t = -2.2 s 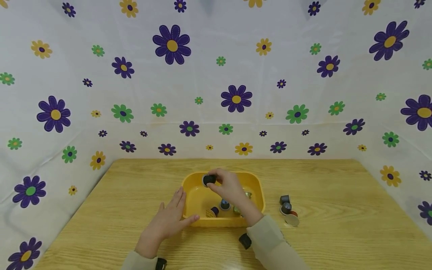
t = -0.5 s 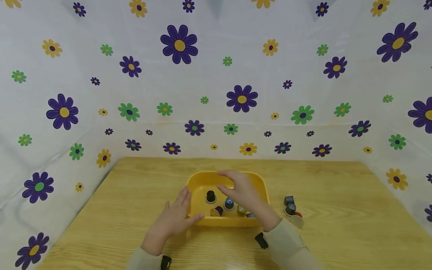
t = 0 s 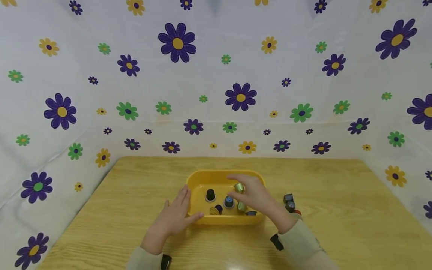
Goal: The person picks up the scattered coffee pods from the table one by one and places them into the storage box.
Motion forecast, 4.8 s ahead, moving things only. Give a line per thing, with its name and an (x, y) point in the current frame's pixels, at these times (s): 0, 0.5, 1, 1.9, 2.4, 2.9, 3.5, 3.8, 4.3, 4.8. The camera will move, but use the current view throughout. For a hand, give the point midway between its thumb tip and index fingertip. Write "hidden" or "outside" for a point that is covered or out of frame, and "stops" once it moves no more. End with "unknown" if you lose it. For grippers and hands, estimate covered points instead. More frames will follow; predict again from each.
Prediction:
red coffee pod: (298, 214) (298, 214) (298, 214) (298, 214) (296, 216) (295, 216) (294, 208) (289, 198) (274, 192) (258, 188)
right hand: (220, 183) (232, 187) (259, 189) (283, 202) (283, 211) (282, 212) (281, 204) (277, 194) (262, 187) (247, 186)

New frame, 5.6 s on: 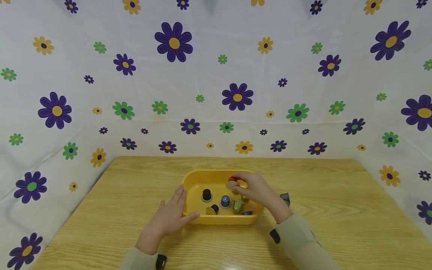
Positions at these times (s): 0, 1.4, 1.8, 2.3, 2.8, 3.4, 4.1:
red coffee pod: (232, 183) (216, 180) (217, 188) stops
right hand: (223, 181) (207, 180) (212, 178) (239, 184) (268, 187) (275, 191) (274, 193)

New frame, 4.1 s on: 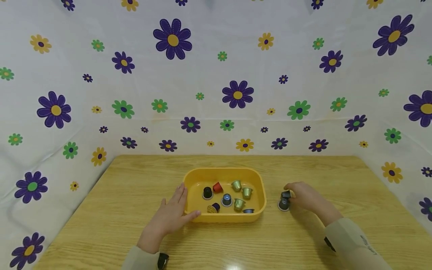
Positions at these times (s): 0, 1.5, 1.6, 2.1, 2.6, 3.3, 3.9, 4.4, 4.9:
blue-gray coffee pod: (286, 194) (281, 187) (279, 187) (260, 189) (250, 189) (251, 201) stops
right hand: (275, 191) (272, 185) (269, 185) (252, 188) (243, 188) (248, 188) (265, 190) (269, 198) (271, 202)

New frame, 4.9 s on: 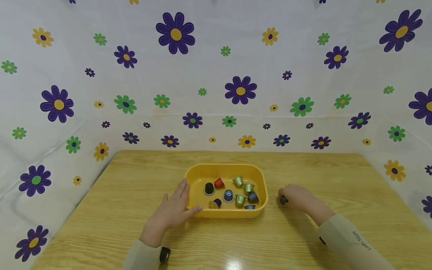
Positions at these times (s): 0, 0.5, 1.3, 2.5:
dark gray coffee pod: (283, 200) (284, 192) (250, 187) hidden
right hand: (272, 199) (272, 192) (238, 186) (192, 185)

